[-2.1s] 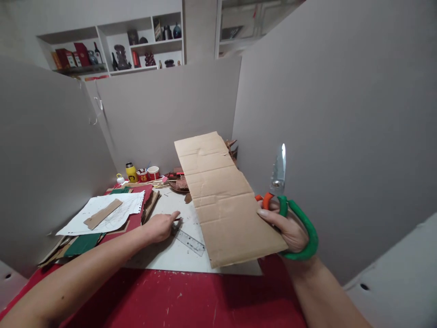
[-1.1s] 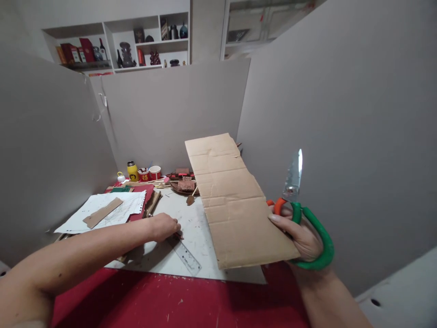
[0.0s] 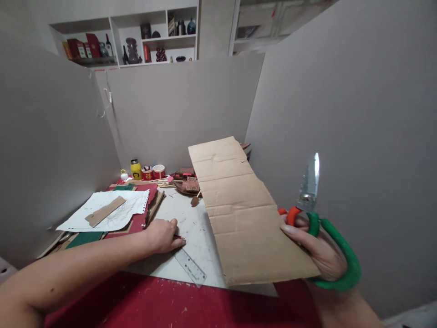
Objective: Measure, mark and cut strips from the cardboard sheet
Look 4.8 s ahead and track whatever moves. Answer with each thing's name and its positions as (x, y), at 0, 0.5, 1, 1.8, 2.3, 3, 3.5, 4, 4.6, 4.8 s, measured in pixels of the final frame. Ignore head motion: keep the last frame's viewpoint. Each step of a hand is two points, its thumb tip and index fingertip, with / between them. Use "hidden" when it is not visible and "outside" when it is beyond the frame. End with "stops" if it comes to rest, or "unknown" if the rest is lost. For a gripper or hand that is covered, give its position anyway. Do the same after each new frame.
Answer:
large brown cardboard sheet: (239, 211) (240, 217) (231, 220) (223, 298) (208, 301) (193, 269) (192, 275) (202, 259) (189, 274) (184, 279)
green and orange scissors: (309, 220) (315, 228) (316, 228) (293, 292) (291, 287) (331, 289) (301, 282) (306, 275) (368, 312) (329, 305)
clear plastic ruler: (186, 261) (182, 253) (178, 244) (137, 294) (137, 256) (100, 325) outside outside (102, 278) (99, 257)
red pencil: (179, 237) (175, 235) (175, 241) (141, 237) (151, 222) (95, 278) (107, 318) (103, 312) (107, 230) (108, 209)
left hand: (184, 241)/(173, 228) (169, 242)/(168, 232) (174, 246)/(171, 237) (166, 248)/(155, 246) (168, 252)/(160, 242) (129, 277)/(115, 295) (143, 310)/(140, 322) (140, 308)/(139, 309) unknown
right hand: (278, 221)/(282, 226) (279, 228)/(282, 234) (288, 233)/(285, 234) (277, 316)/(273, 312) (290, 318)/(276, 301) (293, 274)/(289, 271) (264, 270)/(267, 261) (266, 259)/(272, 250) (312, 282)/(309, 282) (296, 289)/(284, 286)

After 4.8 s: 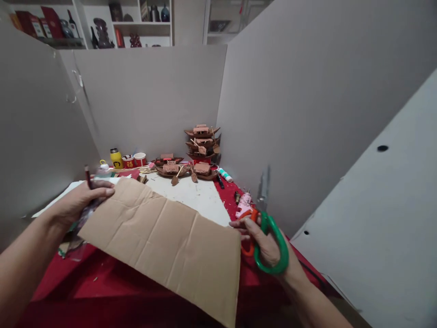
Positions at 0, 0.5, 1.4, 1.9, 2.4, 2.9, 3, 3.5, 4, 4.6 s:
large brown cardboard sheet: (167, 241) (197, 231) (189, 242) stops
green and orange scissors: (263, 223) (253, 236) (214, 197) (199, 202) (203, 203) stops
clear plastic ruler: (83, 219) (126, 185) (171, 222) (170, 234) (170, 231) (168, 223) (168, 222) (171, 221) (173, 218) (162, 210)
red pencil: (89, 180) (140, 159) (170, 227) (169, 241) (169, 238) (168, 228) (168, 228) (171, 229) (170, 226) (186, 190)
left hand: (116, 193)/(113, 191) (155, 172)/(153, 175) (162, 224)/(169, 221) (155, 231)/(168, 220) (155, 228)/(167, 219) (157, 225)/(163, 224) (157, 226)/(163, 224) (162, 228)/(164, 225) (166, 229)/(166, 224) (161, 214)/(159, 213)
right hand: (243, 218)/(239, 222) (231, 239)/(234, 243) (203, 203)/(210, 206) (197, 208)/(199, 209) (202, 208)/(202, 207) (210, 207)/(214, 209) (208, 207)/(212, 207) (188, 210)/(189, 207) (171, 228)/(167, 227) (198, 184)/(202, 187)

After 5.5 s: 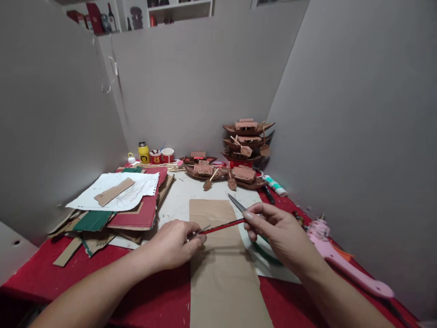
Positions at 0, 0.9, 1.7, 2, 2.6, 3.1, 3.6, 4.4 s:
clear plastic ruler: (198, 232) (202, 241) (205, 250) (208, 238) (223, 205) (225, 201) (209, 201) (195, 208)
red pencil: (224, 226) (216, 245) (230, 244) (248, 220) (290, 192) (292, 194) (269, 202) (247, 209)
left hand: (202, 237)/(197, 248) (201, 249)/(199, 256) (206, 260)/(202, 264) (201, 250)/(200, 244) (184, 196)/(188, 195) (173, 191)/(179, 192) (192, 204)/(190, 209) (191, 204)/(187, 207)
right hand: (242, 213)/(247, 220) (227, 247)/(222, 250) (214, 247)/(210, 251) (231, 226)/(231, 230) (265, 196)/(272, 201) (266, 197)/(274, 202) (252, 205)/(257, 211) (246, 220)/(246, 212)

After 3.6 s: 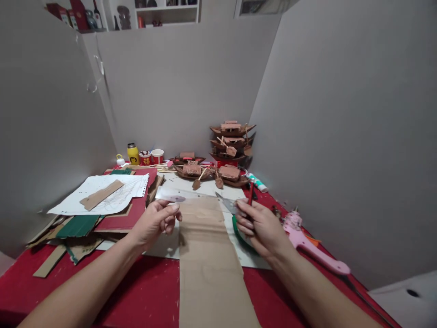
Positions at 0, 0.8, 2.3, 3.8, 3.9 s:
clear plastic ruler: (197, 200) (183, 207) (205, 213) stops
red pencil: (250, 198) (232, 206) (260, 195) (239, 205) (239, 206)
left hand: (180, 203)/(179, 209) (179, 203)/(176, 207) (201, 237)/(199, 224) unknown
right hand: (235, 201)/(240, 207) (231, 216)/(232, 208) (240, 198)/(243, 201) (236, 210)/(226, 207) (235, 211)/(226, 206)

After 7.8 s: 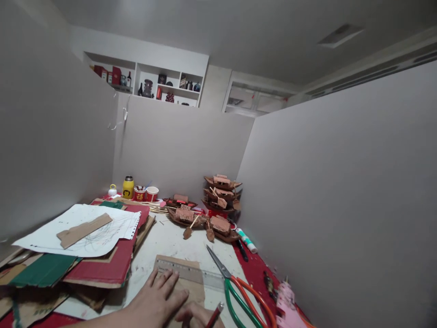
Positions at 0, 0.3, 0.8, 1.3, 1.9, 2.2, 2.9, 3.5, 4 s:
red pencil: hidden hidden hidden (188, 292) (193, 291) (216, 290) (221, 272) (222, 274) (217, 280)
left hand: outside/(189, 293) (171, 325)/(186, 291) (172, 319)/(186, 291) outside/(189, 288) outside/(193, 287) outside/(191, 289) outside/(192, 290) unknown

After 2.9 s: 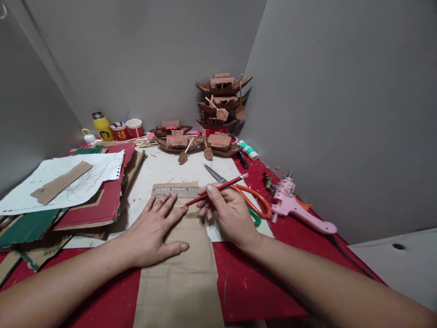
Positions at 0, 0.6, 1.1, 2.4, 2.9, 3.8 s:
red pencil: (215, 190) (216, 190) (211, 196) (207, 203) (207, 204) (213, 202)
right hand: (208, 185)/(200, 196) (204, 186)/(196, 184) (198, 191)/(192, 188) (195, 199)/(186, 196) (195, 202)/(184, 197) (199, 197)/(192, 192)

